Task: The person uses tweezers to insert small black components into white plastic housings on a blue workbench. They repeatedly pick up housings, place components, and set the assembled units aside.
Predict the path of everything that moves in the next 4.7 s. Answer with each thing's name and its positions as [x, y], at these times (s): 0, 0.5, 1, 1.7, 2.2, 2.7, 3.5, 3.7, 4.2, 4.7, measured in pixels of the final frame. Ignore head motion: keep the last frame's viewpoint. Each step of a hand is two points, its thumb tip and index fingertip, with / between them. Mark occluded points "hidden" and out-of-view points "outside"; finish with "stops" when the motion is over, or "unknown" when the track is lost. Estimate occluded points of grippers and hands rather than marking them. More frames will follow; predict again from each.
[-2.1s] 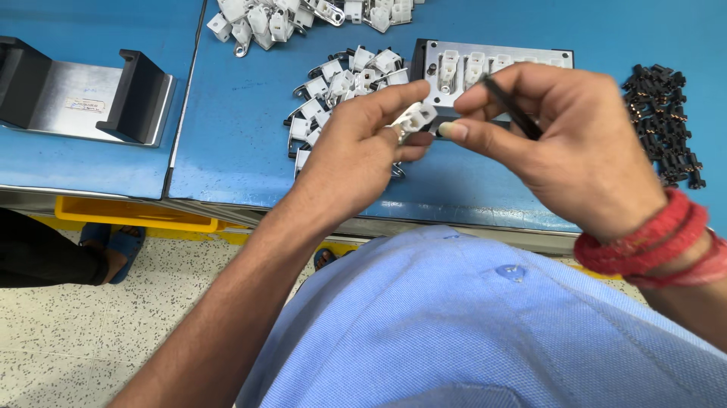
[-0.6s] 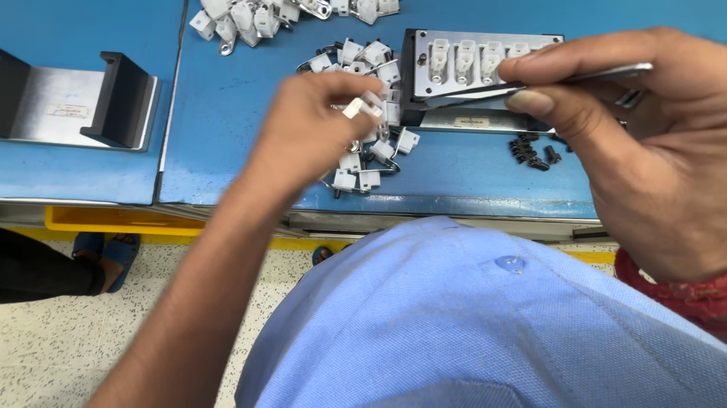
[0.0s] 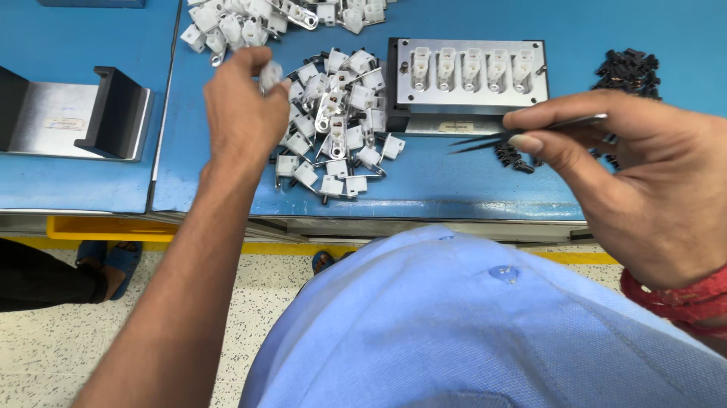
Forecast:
black tweezers: [528, 131] [585, 137] [558, 163] [465, 153] [510, 121] [494, 111] [599, 141] [545, 141] [563, 142] [530, 78]
left hand: [286, 86]/[267, 51] [251, 55]/[237, 13] [297, 20]/[279, 0] [414, 141]/[420, 115] [407, 150]/[413, 123] [403, 150]/[409, 120] [284, 37]/[257, 18] [263, 7]/outside [310, 35]/[282, 18] [316, 11]/[325, 25]
right hand: [526, 135]/[522, 112] [570, 147]/[554, 152] [509, 176]/[529, 170] [451, 166]/[449, 154] [446, 133]/[439, 110] [436, 134]/[433, 111] [566, 161]/[566, 162] [501, 167]/[532, 154] [520, 167]/[523, 165] [471, 127]/[470, 109]

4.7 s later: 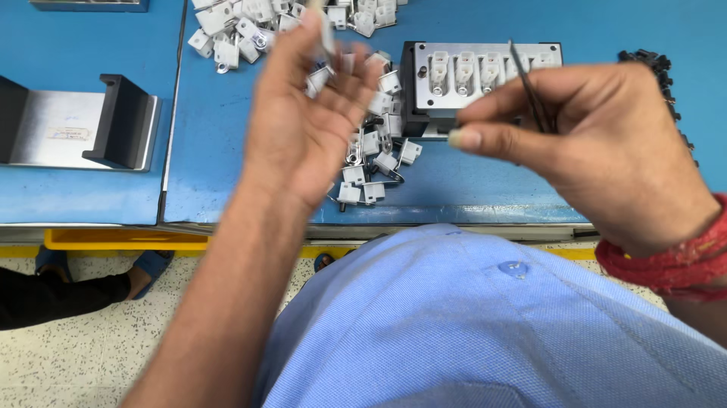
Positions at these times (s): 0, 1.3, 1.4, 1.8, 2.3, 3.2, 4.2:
black tweezers: [532, 93] [537, 89] [559, 77] [576, 98] [599, 161] [490, 114] [479, 136]
white plastic housing with metal tab: [325, 34] [362, 134] [302, 120] [304, 112] hidden hidden hidden
white plastic housing with metal tab: hidden hidden hidden hidden [248, 34] [380, 115] [372, 158]
left hand: [315, 21]/[324, 33] [378, 143]/[382, 114] [332, 125]/[326, 91] [307, 115]/[281, 80] [256, 60]/[241, 15] [364, 84]/[350, 95] [373, 176]/[375, 149]
right hand: [472, 140]/[471, 121] [498, 92]/[509, 73] [520, 84]/[538, 65] [579, 84]/[579, 70] [558, 178]/[572, 169] [435, 143]/[444, 115] [466, 145]/[465, 123]

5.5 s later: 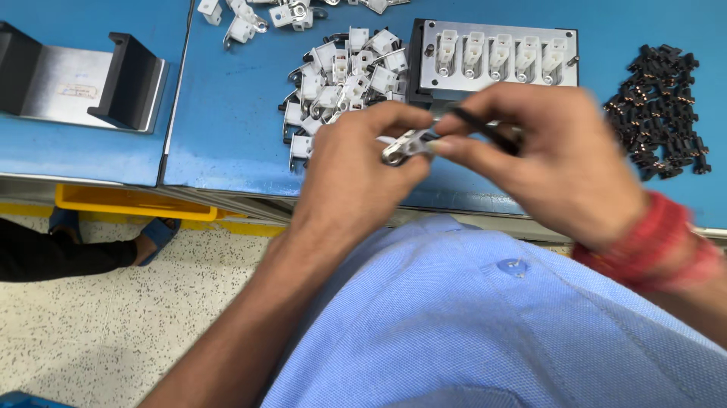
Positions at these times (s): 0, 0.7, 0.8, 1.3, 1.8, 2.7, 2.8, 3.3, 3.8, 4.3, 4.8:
black tweezers: [486, 130] [479, 134] [475, 139] [573, 125] [555, 140] [497, 111] [475, 145] [517, 124] [569, 140] [572, 140] [564, 138]
metal five-slot fixture block with housings: [500, 60] [500, 60] [500, 60] [500, 60] [500, 60] [500, 60] [500, 60] [500, 60] [500, 60] outside [69, 67]
white plastic housing with metal tab: [408, 145] [395, 148] [387, 152] [331, 131] [331, 131] hidden hidden hidden hidden hidden hidden
white plastic housing with metal tab: hidden hidden hidden hidden [288, 15] [413, 112] [410, 123] [408, 142] hidden hidden hidden
left hand: [409, 153]/[411, 119] [402, 163]/[411, 134] [397, 157]/[402, 128] [320, 130]/[286, 93] [298, 37]/[276, 5] [438, 117]/[443, 82] [436, 129]/[438, 100] [407, 155]/[409, 127] [461, 120]/[451, 110] outside [24, 77]/[48, 80]
right hand: [448, 152]/[453, 135] [447, 134]/[447, 114] [445, 152]/[446, 131] [565, 118]/[556, 109] [506, 153]/[528, 139] [460, 114]/[460, 109] [459, 140]/[459, 128] [491, 130]/[493, 105] [521, 150]/[550, 136] [525, 142]/[559, 143] [520, 136]/[545, 145]

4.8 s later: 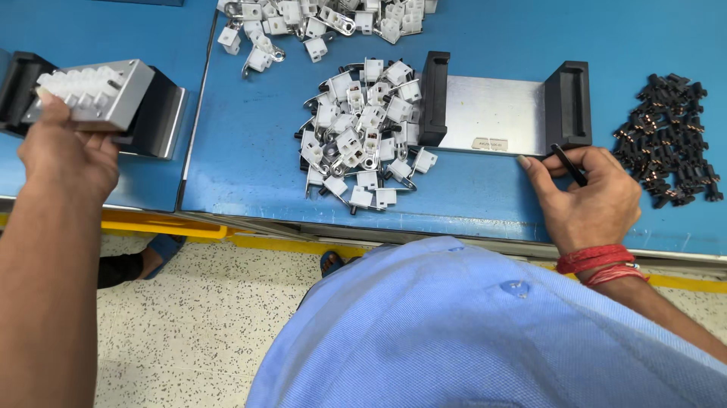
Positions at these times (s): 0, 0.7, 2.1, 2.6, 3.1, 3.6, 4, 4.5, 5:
black tweezers: [570, 165] [564, 174] [570, 140] [621, 162] [611, 172] [613, 168] [547, 144] [570, 147] [575, 151]
metal five-slot fixture block with housings: [91, 95] [59, 106] stops
white plastic housing with metal tab: hidden hidden hidden hidden [311, 54] [433, 153] [445, 154] [437, 157] hidden
left hand: [47, 105]/[69, 106] [86, 81]/[60, 59] [451, 173]/[456, 145] [381, 132]/[372, 96] [334, 68]/[306, 53] [406, 138]/[435, 126] [451, 119]/[478, 136] [458, 177]/[460, 149] [392, 159]/[387, 107]
right hand: [527, 162]/[552, 172] [527, 167]/[542, 172] [550, 160]/[551, 142] [571, 169]/[602, 153] [555, 177]/[586, 178] [557, 177]/[555, 162] [492, 154]/[499, 136] [536, 155]/[550, 133] [544, 155]/[557, 135]

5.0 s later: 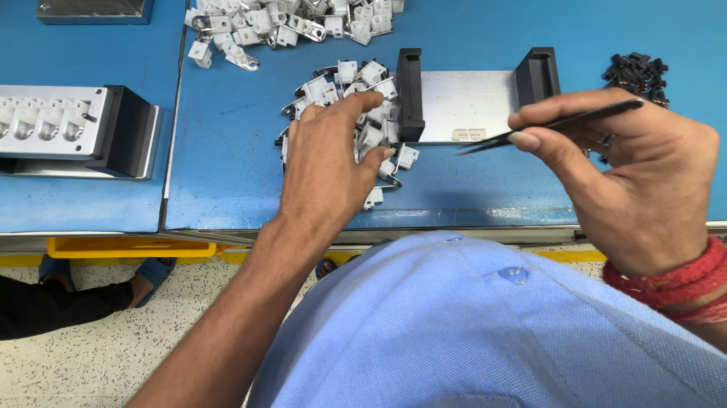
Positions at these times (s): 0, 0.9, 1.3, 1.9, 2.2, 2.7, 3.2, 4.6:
black tweezers: [550, 127] [595, 145] [603, 148] [479, 146] [548, 136] [510, 140] [555, 147] [469, 90]
white plastic housing with metal tab: hidden [343, 9] [353, 178] [412, 168] [403, 176] [344, 183] hidden hidden
left hand: [374, 152]/[365, 101] [355, 34]/[343, 29] [371, 180]/[371, 146] [426, 173]/[427, 143] [424, 189]/[425, 159] [363, 187]/[343, 170] [316, 154]/[285, 160] [410, 134]/[405, 88]
right hand: [520, 133]/[532, 113] [558, 157]/[575, 135] [578, 161]/[582, 143] [453, 144]/[445, 141] [521, 151]/[517, 132] [493, 158]/[488, 139] [546, 156]/[538, 142] [428, 116]/[428, 111]

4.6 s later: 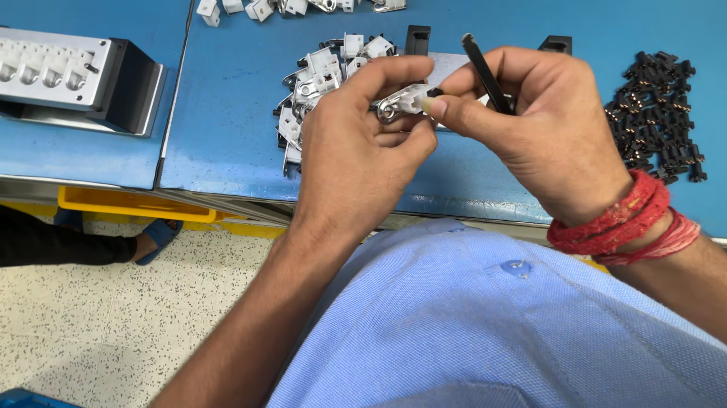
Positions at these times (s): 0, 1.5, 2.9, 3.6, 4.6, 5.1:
black tweezers: [488, 79] [630, 122] [537, 119] [606, 93] [666, 143] [640, 132]
white plastic housing with metal tab: hidden hidden [399, 92] [420, 133] hidden hidden
white plastic housing with metal tab: hidden hidden hidden hidden [282, 6] outside
small black component: hidden hidden [499, 116] [429, 131] hidden hidden
left hand: [423, 122]/[421, 73] [371, 170]/[374, 145] [403, 103]/[392, 74] [445, 144]/[445, 122] [311, 19]/outside outside
right hand: [443, 103]/[443, 99] [612, 121]/[608, 117] [540, 99]/[507, 111] [556, 113]/[569, 93] [650, 124]/[627, 129] [596, 143]/[613, 122]

